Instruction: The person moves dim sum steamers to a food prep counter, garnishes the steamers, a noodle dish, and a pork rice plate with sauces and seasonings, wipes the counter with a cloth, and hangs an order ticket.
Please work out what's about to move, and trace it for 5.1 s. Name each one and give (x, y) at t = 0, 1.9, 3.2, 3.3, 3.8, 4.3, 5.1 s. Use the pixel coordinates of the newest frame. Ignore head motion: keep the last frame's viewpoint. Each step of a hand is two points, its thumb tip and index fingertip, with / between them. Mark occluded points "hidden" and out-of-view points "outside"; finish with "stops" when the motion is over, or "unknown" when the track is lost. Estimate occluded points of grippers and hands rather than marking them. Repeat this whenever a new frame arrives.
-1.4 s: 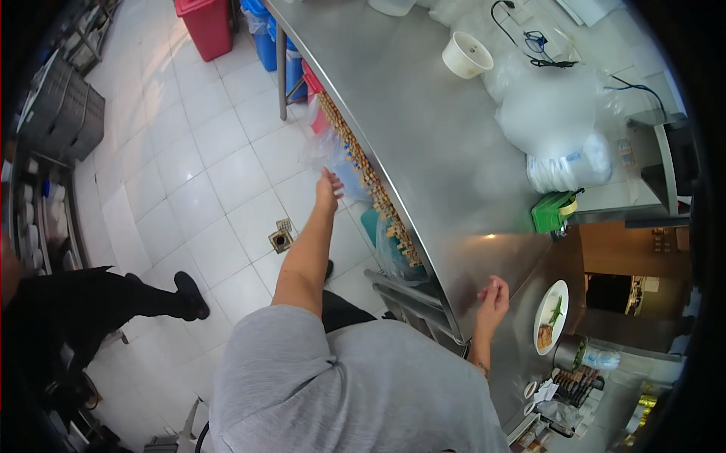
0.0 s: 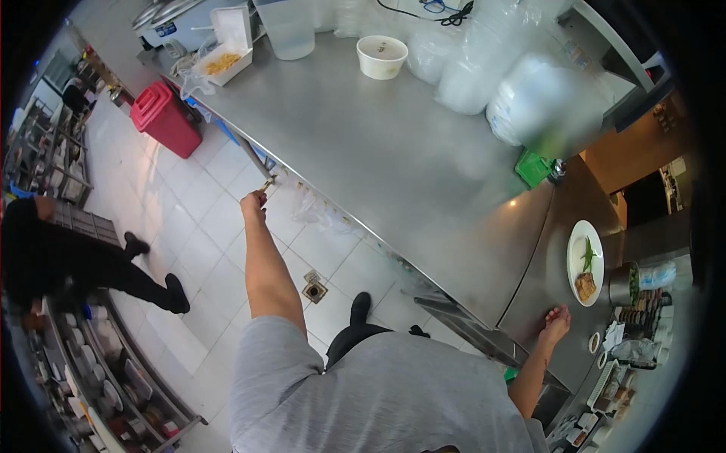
wooden clothespin: (268, 185) (239, 174) (547, 220) stops
white plate of pork, rice and green beans: (585, 263) (585, 263) (576, 249) (577, 245) (584, 237) stops
left hand: (260, 191)/(262, 190) (234, 176)/(238, 182) (566, 262)/(564, 263) (568, 260)/(567, 259) (584, 315)/(580, 322) (580, 386)/(576, 381) unknown
right hand: (566, 308)/(563, 305) (562, 309)/(559, 306) (569, 379)/(562, 382) (566, 378)/(558, 383) (577, 409)/(568, 415) unknown

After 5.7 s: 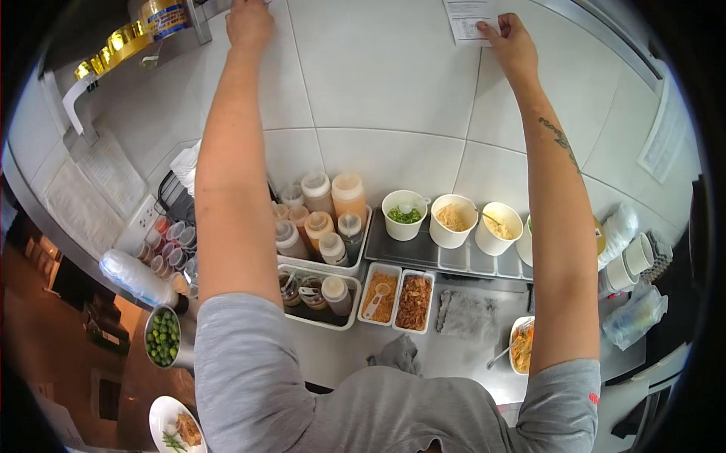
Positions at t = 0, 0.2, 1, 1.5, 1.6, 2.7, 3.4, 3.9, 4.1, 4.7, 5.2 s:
small white cup of brown sauce: (248, 413) (248, 413) (248, 413) (248, 413) (248, 413) (248, 413) (248, 413) (248, 413) (249, 409) (216, 407) (211, 415)
white paper order ticket: (470, 22) (468, 22) outside outside hidden hidden hidden hidden hidden hidden hidden
crumpled gray cloth: (396, 354) (396, 354) (396, 354) (396, 354) (396, 354) (396, 354) (429, 373) (350, 380) (350, 380) (345, 374) (335, 390)
left hand: (257, 1)/outside outside (285, 11)/outside outside outside (344, 404)/(349, 385) (441, 391)/(449, 373) (295, 401)/(271, 377) (263, 418)/(239, 395) (232, 412)/(200, 394) outside
right hand: (478, 24)/(498, 25) (479, 23)/(500, 25) outside outside outside (380, 68)/(399, 65) (465, 452)/(453, 434) (428, 447)/(422, 433) (398, 440)/(391, 427) (346, 397)/(340, 379) (346, 403)/(338, 386)

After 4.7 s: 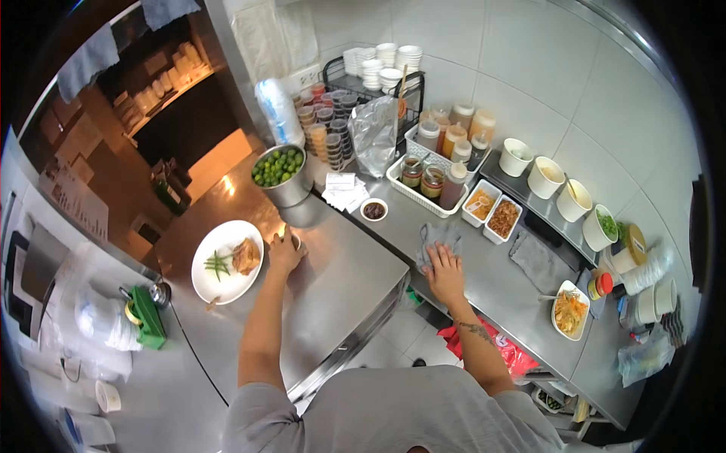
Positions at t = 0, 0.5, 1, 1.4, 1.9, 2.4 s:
crumpled gray cloth: (438, 243) (426, 252) hidden hidden hidden hidden
left hand: (307, 253)/(286, 226) (341, 357)/(344, 351) (360, 448)/(366, 443) outside outside outside

